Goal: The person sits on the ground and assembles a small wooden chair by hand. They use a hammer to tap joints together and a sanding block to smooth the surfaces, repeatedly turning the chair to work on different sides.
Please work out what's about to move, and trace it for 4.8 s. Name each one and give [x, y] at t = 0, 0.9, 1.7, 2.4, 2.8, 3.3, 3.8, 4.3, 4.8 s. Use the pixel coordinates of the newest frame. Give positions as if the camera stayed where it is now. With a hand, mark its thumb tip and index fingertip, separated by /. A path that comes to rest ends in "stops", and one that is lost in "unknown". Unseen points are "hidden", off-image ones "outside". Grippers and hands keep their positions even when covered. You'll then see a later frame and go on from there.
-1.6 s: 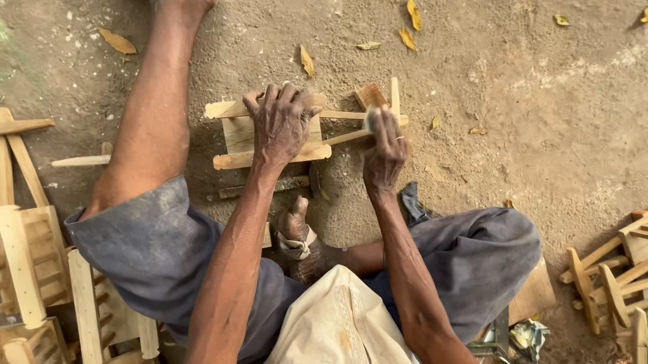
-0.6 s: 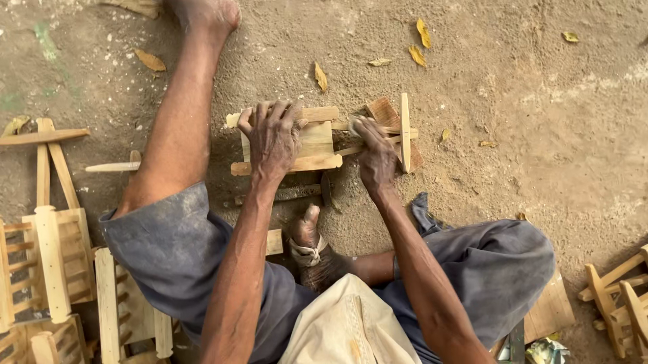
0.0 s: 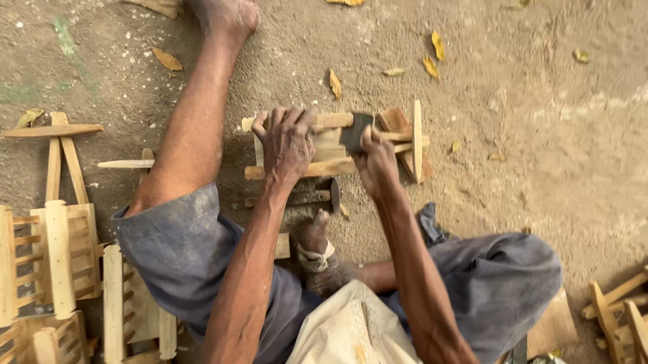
small wooden cart-like chair frame: [324, 145] [327, 142] [326, 140] [314, 131] [322, 117] [346, 100] [342, 106] [332, 100] [336, 102]
dark square sanding pad: [356, 132] [357, 156] [360, 165] [385, 220] stops
hammer: [306, 197] [306, 197] [306, 197] [306, 197] [307, 191] [357, 185] stops
reddish-brown wooden block: [405, 144] [405, 144] [405, 144] [405, 144] [405, 144] [405, 144] [404, 139] [376, 146] [372, 143]
left hand: [305, 123]/[313, 108] [308, 121]/[315, 105] [308, 118]/[312, 104] [297, 158]/[296, 144] [305, 137]/[309, 124] [335, 117]/[337, 107] [327, 125]/[334, 113] [313, 120]/[320, 108] [321, 122]/[329, 114]
right hand: [367, 127]/[354, 119] [364, 163]/[356, 173] [367, 164]/[356, 164] [332, 203]/[320, 183] [327, 188]/[316, 175] [365, 167]/[377, 161] [401, 147]/[417, 133] [384, 147]/[385, 123] [375, 181]/[370, 167]

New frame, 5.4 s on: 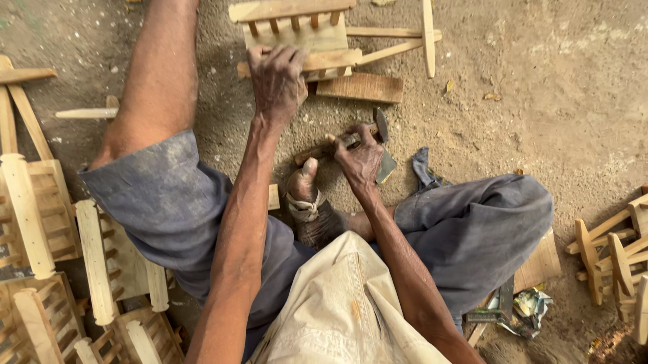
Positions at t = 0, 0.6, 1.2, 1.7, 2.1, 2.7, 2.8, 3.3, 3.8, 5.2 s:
hammer: [345, 141] [368, 135] [388, 112] [373, 76] [371, 80] [380, 84] [382, 83] [387, 88] [389, 93] [365, 68]
left hand: [295, 53]/[305, 49] [294, 55]/[305, 47] [343, 72]/[330, 50] [336, 67]/[330, 53] [323, 52]/[332, 51] [303, 51]/[308, 45] [299, 48]/[305, 43] [308, 54]/[314, 44] [303, 55]/[307, 42] [319, 69]/[322, 59]
right hand: [330, 136]/[347, 130] [357, 132]/[373, 130] [379, 136]/[404, 107] [388, 93]/[391, 60] [385, 102]/[382, 66] [381, 102]/[392, 69] [383, 108]/[396, 75] [381, 115]/[399, 79] [382, 119]/[400, 86] [376, 99]/[372, 68]

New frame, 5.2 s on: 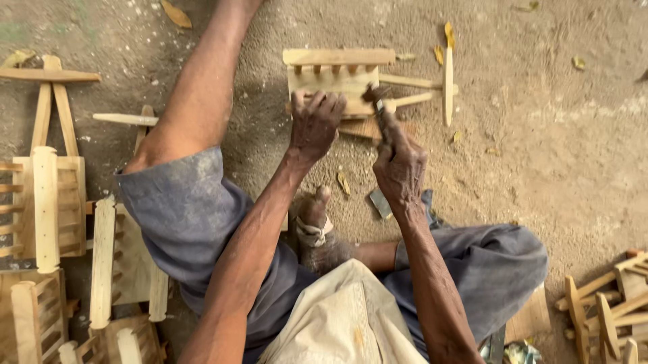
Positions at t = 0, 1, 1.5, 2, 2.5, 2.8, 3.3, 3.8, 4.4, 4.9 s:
small wooden cart-like chair frame: [350, 82] [349, 76] [350, 80] [350, 82] [353, 78] [352, 77] [350, 77] [351, 77] [338, 89] [343, 97]
dark square sanding pad: [381, 202] [381, 202] [381, 202] [381, 202] [381, 202] [381, 202] [381, 202] [387, 192] [361, 119] [336, 133]
hammer: [382, 114] [410, 147] [393, 121] [376, 109] [376, 118] [425, 181] [433, 179] stops
left hand: [336, 108]/[339, 99] [315, 91]/[320, 85] [313, 95]/[322, 91] [317, 100]/[324, 93] [320, 93]/[327, 88] [319, 96]/[325, 89] [311, 106]/[319, 86] [321, 105]/[318, 88] [312, 86]/[296, 71] [297, 95]/[301, 76]
right hand: [387, 142]/[387, 115] [394, 164]/[414, 136] [379, 144]/[399, 114] [377, 130]/[382, 103] [384, 141]/[383, 113] [420, 189]/[425, 163] [395, 187]/[404, 168] [381, 190]/[385, 172] [355, 126]/[346, 107] [356, 144]/[336, 131]

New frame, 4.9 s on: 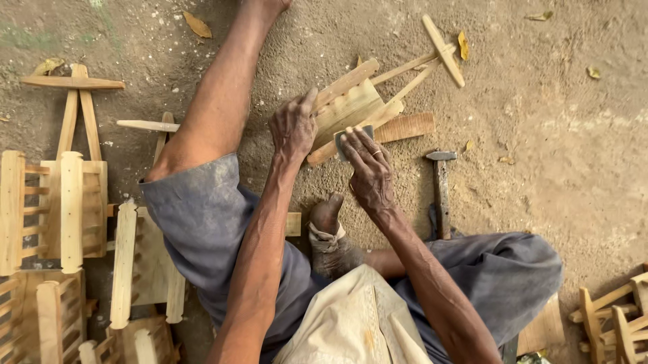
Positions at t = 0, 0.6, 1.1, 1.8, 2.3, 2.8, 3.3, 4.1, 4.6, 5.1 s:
dark square sanding pad: [350, 142] [364, 132] [363, 134] [368, 129] [402, 110] [399, 119] [401, 110] [364, 131] [371, 128] [390, 158]
left hand: [309, 102]/[313, 83] [304, 103]/[308, 84] [306, 107]/[308, 86] [301, 116]/[306, 95] [316, 109]/[308, 100] [320, 106]/[305, 99] [310, 99]/[306, 102] [319, 102]/[308, 107] [316, 105]/[311, 102] [318, 96]/[314, 93]
right hand: [367, 150]/[348, 138] [378, 139]/[353, 123] [360, 133]/[346, 124] [378, 129]/[351, 116] [403, 110]/[396, 120] [397, 121]/[387, 123] [396, 123]/[388, 106] [383, 135]/[362, 114] [382, 145]/[358, 122] [398, 165]/[393, 147]

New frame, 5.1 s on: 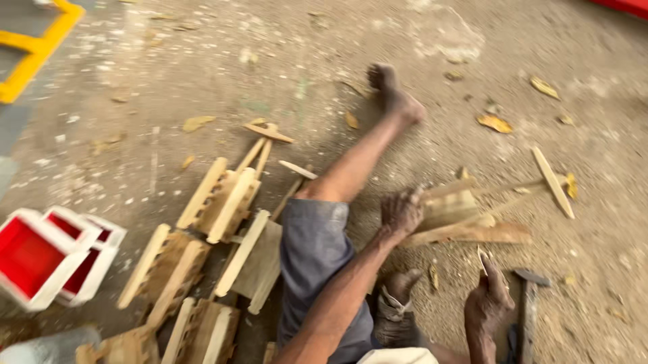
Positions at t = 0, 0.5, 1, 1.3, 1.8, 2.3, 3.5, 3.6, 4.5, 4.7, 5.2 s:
small wooden cart-like chair frame: [456, 207] [456, 202] [453, 205] [455, 207] [451, 206] [439, 188] [460, 204] [466, 201] [510, 223] [510, 226] [531, 248]
dark square sanding pad: [483, 263] [440, 236] [458, 234] [438, 236] [449, 254] [471, 264] [492, 267] [490, 275] [550, 271] [560, 263] [552, 276]
left hand: [425, 195]/[422, 193] [425, 193]/[421, 189] [420, 196]/[418, 197] [416, 200]/[415, 194] [418, 203]/[411, 193] [419, 190]/[407, 194] [440, 222]/[444, 219] [447, 221]/[450, 220] [475, 239]/[464, 225] [474, 243]/[466, 225] [482, 274]/[485, 239]
right hand: [489, 282]/[486, 263] [447, 245]/[434, 228] [466, 248]/[452, 229] [432, 244]/[422, 230] [460, 268]/[442, 255] [481, 264]/[472, 261] [494, 280]/[489, 264] [498, 283]/[496, 268] [551, 275]/[558, 260] [559, 271]/[557, 255] [565, 277]/[553, 270]

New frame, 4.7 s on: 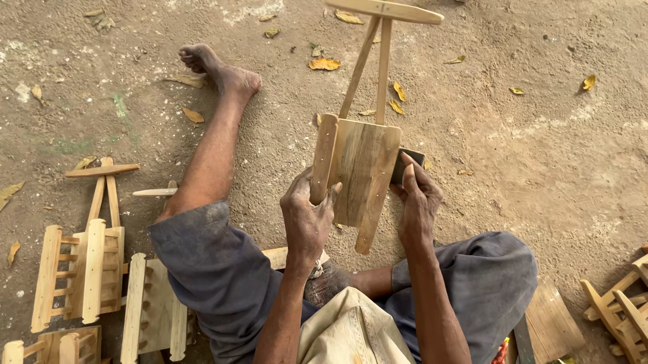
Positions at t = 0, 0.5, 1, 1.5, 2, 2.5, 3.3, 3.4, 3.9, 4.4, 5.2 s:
small wooden cart-like chair frame: [359, 157] [381, 166] [383, 169] [360, 169] [355, 169] [344, 163] [341, 166] [343, 167] stops
dark square sanding pad: [408, 166] [407, 179] [404, 182] [408, 169] [405, 172] [393, 171] [393, 172] [393, 172] [399, 171] [400, 171] [395, 172]
left hand: [336, 187]/[323, 175] [354, 209]/[340, 180] [354, 203]/[339, 179] [336, 201]/[325, 185] [343, 199]/[326, 183] [334, 194]/[320, 184] [326, 195]/[319, 195] [329, 193]/[321, 194] [334, 196]/[322, 207] stops
right hand: [410, 172]/[404, 160] [415, 174]/[407, 174] [412, 173]/[402, 170] [397, 181]/[392, 169] [401, 178]/[399, 166] [393, 186]/[385, 174] [388, 199]/[387, 176] [388, 197]/[387, 175] [395, 194]/[390, 174] stops

